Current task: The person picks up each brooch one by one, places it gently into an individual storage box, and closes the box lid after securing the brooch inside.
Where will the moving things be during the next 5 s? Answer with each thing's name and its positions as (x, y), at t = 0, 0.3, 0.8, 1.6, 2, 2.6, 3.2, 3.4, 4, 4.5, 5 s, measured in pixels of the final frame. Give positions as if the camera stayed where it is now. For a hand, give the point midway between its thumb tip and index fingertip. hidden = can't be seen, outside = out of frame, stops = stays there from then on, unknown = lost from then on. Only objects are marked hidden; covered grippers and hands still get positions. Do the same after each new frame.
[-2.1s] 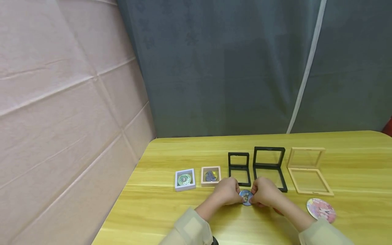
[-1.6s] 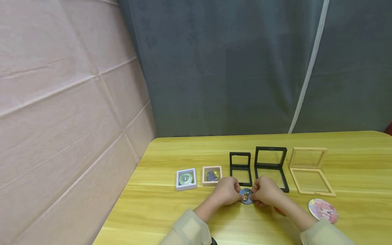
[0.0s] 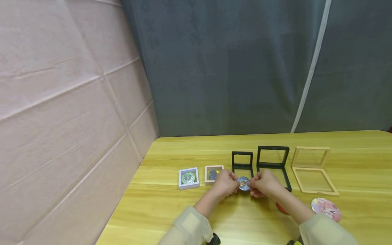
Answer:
blue round brooch: (244, 183) (244, 181) (243, 179) (242, 175) stops
left hand: (240, 186) (240, 184) (239, 180) (237, 177) stops
right hand: (250, 187) (250, 186) (249, 182) (247, 177) stops

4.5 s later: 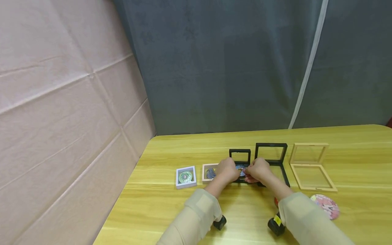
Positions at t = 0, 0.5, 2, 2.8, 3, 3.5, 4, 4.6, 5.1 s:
left hand: (236, 175) (236, 174) (230, 149) (236, 160) (235, 162) (235, 165) (237, 172) (238, 178) (238, 176)
right hand: (246, 173) (246, 173) (250, 183) stops

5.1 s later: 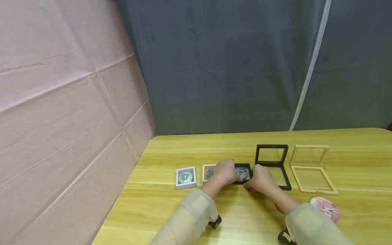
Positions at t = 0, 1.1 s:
right hand: (248, 185) (260, 182)

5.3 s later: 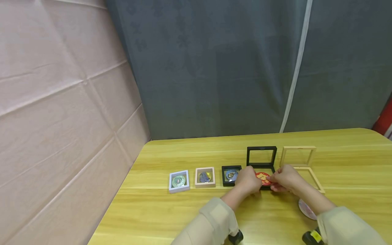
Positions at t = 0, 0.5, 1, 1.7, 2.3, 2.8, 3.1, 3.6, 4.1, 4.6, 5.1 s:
left hand: (258, 184) (259, 184) (260, 183) (259, 180) (260, 179) (261, 180) (262, 181) (262, 181) (259, 177) (253, 152) (257, 154)
right hand: (271, 182) (272, 181) (271, 180) (271, 179) (271, 179) (271, 180) (270, 179) (270, 179) (274, 180) (276, 185) (275, 192)

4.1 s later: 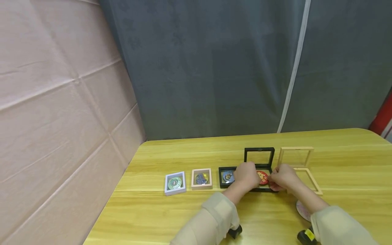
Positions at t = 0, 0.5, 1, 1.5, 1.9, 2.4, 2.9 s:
large black display box: (260, 169) (260, 169) (260, 170) (261, 176) stops
left hand: (257, 179) (250, 153) (254, 155) (256, 168) (255, 173) (256, 189) (256, 190)
right hand: (272, 181) (273, 187) (273, 194) stops

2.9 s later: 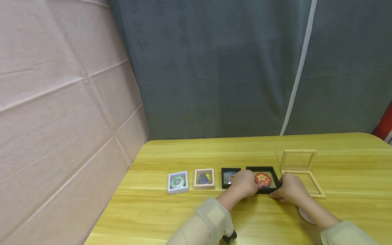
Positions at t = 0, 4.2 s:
pink round brooch: (311, 213) (305, 197)
left hand: (258, 190) (298, 201)
right hand: (277, 196) (317, 199)

